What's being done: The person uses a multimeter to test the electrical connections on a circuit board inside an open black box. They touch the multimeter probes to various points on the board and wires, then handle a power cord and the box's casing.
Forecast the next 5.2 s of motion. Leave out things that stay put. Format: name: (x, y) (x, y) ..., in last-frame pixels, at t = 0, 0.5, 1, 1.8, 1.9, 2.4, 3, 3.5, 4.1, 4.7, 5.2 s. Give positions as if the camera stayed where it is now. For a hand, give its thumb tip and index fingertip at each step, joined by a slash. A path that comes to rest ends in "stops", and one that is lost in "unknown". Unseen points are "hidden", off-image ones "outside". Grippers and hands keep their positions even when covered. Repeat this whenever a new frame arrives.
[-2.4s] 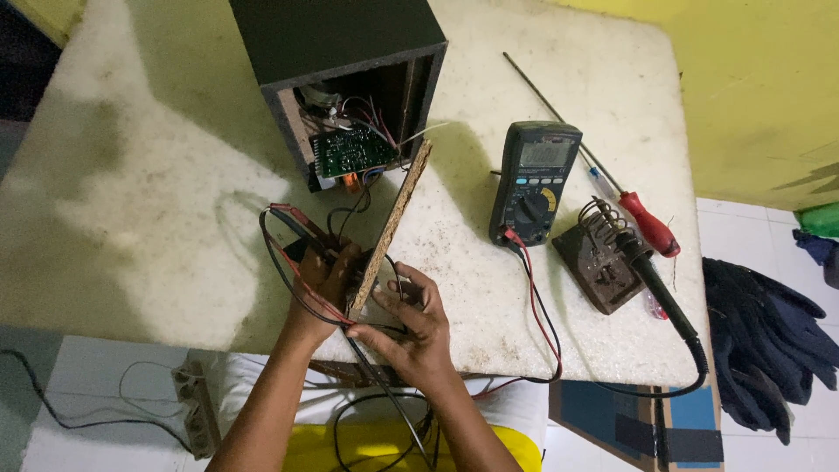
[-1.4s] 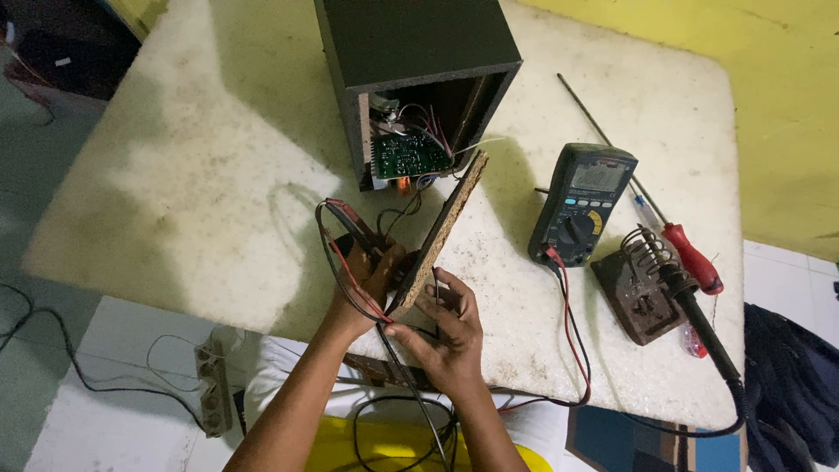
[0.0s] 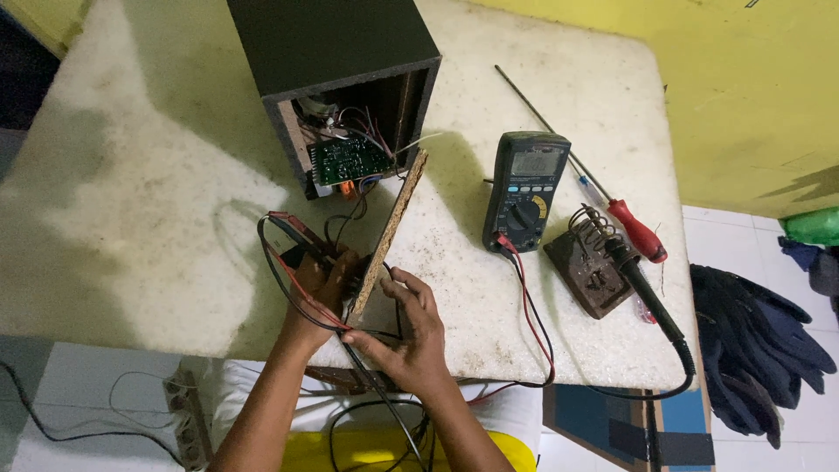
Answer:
particleboard speaker back panel: (387, 237) (386, 238) (384, 238) (382, 237) (382, 237) (381, 236) (384, 236) (389, 241) (423, 245) (404, 247) (396, 241)
red and black multimeter probes: (302, 236) (302, 235) (301, 236) (300, 237) (301, 236) (299, 236) (299, 235) (304, 240) (339, 260) (369, 259) (391, 264)
left hand: (363, 290)/(353, 251) (362, 293)/(354, 252) (365, 294)/(353, 254) (364, 293)/(350, 255) (363, 293)/(352, 256) (364, 292)/(350, 254) (358, 292)/(350, 253) (358, 274)/(355, 258) (363, 281)/(371, 275) (374, 277)/(375, 280) (385, 283)/(391, 266)
right hand: (348, 340)/(380, 284) (349, 340)/(379, 287) (353, 339)/(380, 288) (354, 340)/(380, 287) (354, 340)/(378, 287) (354, 340)/(381, 286) (354, 339)/(383, 283) (352, 343)/(389, 278) (389, 311)/(421, 269) (415, 300)/(462, 270) (384, 294)/(392, 268)

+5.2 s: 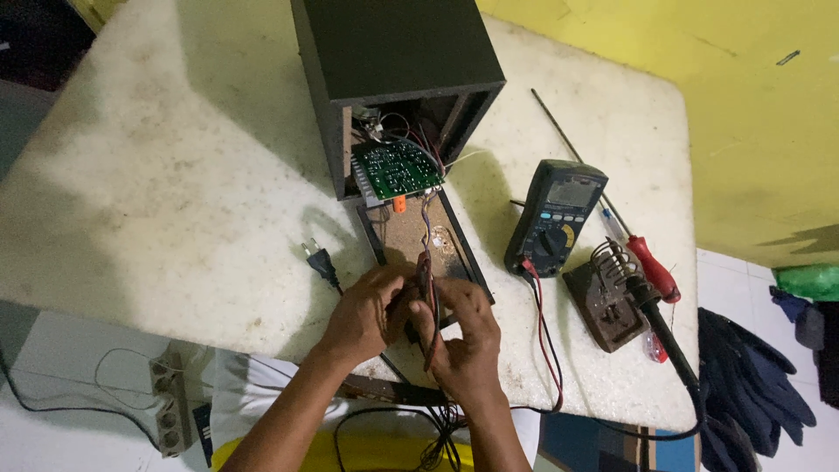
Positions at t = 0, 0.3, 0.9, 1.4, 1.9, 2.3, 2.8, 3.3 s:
red and black multimeter probes: (425, 278) (419, 278) (426, 271) (430, 272) (427, 269) (430, 274) (466, 271) (496, 260)
right hand: (418, 308)/(429, 284) (413, 295)/(419, 279) (420, 298)/(428, 280) (419, 284)/(434, 273) (421, 286)/(435, 273) (423, 285)/(433, 270) (459, 272)/(451, 267) (459, 247)/(459, 241)

